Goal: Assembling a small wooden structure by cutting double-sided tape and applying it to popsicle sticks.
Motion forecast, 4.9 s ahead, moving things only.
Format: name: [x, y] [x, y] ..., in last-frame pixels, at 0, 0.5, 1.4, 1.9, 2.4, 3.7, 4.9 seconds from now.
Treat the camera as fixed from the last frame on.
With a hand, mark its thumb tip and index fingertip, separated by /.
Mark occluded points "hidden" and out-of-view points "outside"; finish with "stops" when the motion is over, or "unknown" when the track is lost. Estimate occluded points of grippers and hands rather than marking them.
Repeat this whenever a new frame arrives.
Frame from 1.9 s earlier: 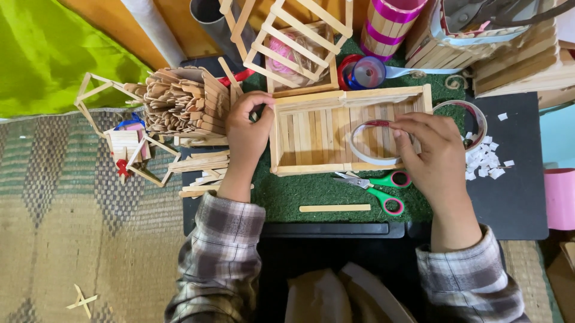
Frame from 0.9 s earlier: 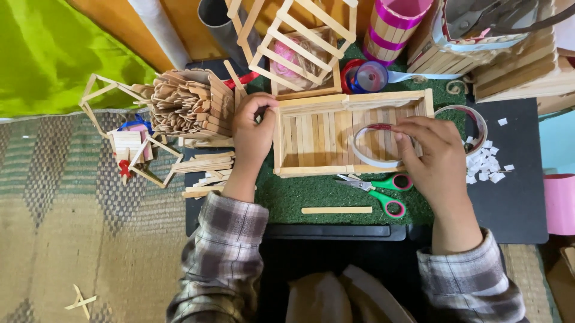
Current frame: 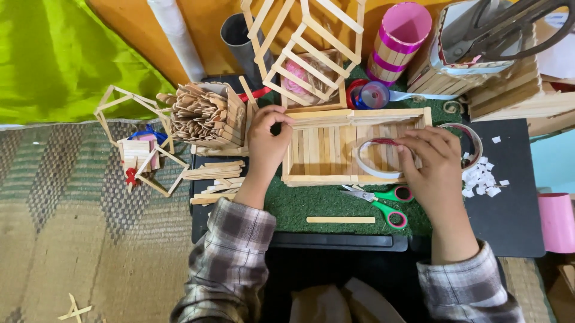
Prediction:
left hand: [286, 126]/[291, 124] [289, 123]/[273, 105] [288, 124]/[283, 112] [288, 122]/[294, 110] [287, 124]/[293, 113] [288, 123]/[294, 111] [285, 116]/[287, 104]
right hand: [401, 144]/[398, 141] [400, 145]/[395, 141] [400, 145]/[396, 141] [412, 142]/[408, 133] [354, 124]/[351, 107] [379, 101]/[355, 98] [343, 223]/[343, 218]

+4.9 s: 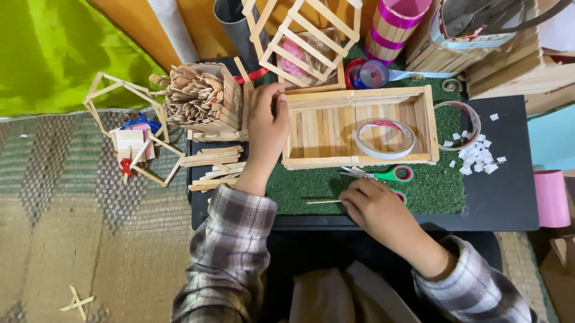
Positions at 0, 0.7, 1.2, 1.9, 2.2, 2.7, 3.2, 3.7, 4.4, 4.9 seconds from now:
wooden popsicle stick: [340, 201] [388, 89] [385, 90] [382, 90] [383, 91] [389, 89] [386, 88] [387, 87] [386, 87] [392, 86]
left hand: [283, 95]/[286, 84] [295, 104]/[303, 93] [294, 104]/[303, 98] [351, 98]/[364, 77] [352, 96]/[366, 77] [351, 96]/[362, 80] stops
right hand: [343, 203]/[343, 198] [402, 99]/[386, 79] [387, 104]/[380, 81] [388, 96]/[381, 87] [388, 96]/[380, 87] [431, 91]/[428, 77] [428, 91]/[422, 81] [428, 92]/[423, 80] [427, 91]/[421, 80] [438, 88]/[430, 83]

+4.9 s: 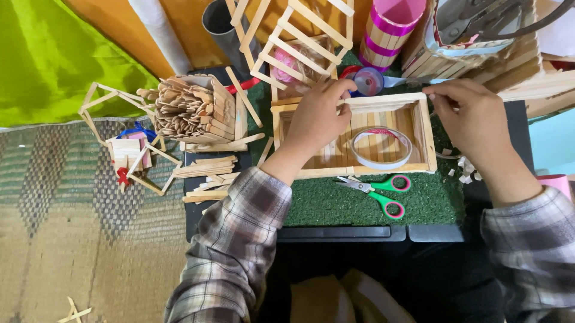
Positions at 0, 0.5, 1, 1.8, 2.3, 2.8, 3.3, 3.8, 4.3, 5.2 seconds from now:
white double-sided tape roll: [381, 149] [381, 149] [381, 149] [381, 149] [378, 148] [383, 143] [336, 157] [296, 156] [321, 160] [324, 163]
wooden popsicle stick: [385, 98] [381, 95] [361, 175] [331, 210] stops
green-handled scissors: [375, 190] [375, 190] [375, 190] [375, 190] [375, 190] [375, 190] [375, 190] [373, 190] [418, 196] [420, 185]
left hand: [345, 106]/[355, 91] [347, 110]/[354, 87] [326, 91]/[341, 77] [280, 174]/[283, 175] [278, 170]/[281, 169] [278, 172]/[267, 155] [340, 176]/[351, 156] [289, 171]/[309, 175] [330, 181]/[340, 181] [336, 184]/[350, 175]
right hand: [434, 96]/[426, 91] [418, 96]/[413, 88] [406, 179]/[402, 172] [367, 197]/[362, 190] [392, 156]/[388, 148] [419, 146]/[408, 152] [374, 176]/[362, 168] [397, 209]/[400, 189] [395, 216]/[406, 196] [373, 179]/[385, 159]

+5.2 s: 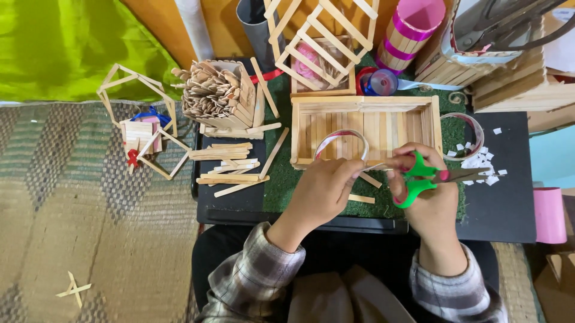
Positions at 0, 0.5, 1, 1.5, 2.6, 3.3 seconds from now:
white double-sided tape roll: [341, 153] [330, 150] [344, 166] [339, 164] [342, 170] [338, 170]
green-handled scissors: [431, 177] [390, 189] [379, 190] stops
left hand: [353, 172]/[366, 164] [329, 161]/[330, 161] [346, 177]/[347, 176] [338, 174]/[341, 175] [344, 179]/[345, 179] [341, 176]/[339, 180]
right hand: [387, 170]/[400, 152] [376, 220]/[389, 197] [368, 230]/[388, 200] [368, 230]/[383, 197] [366, 234]/[385, 201] [365, 227]/[386, 201]

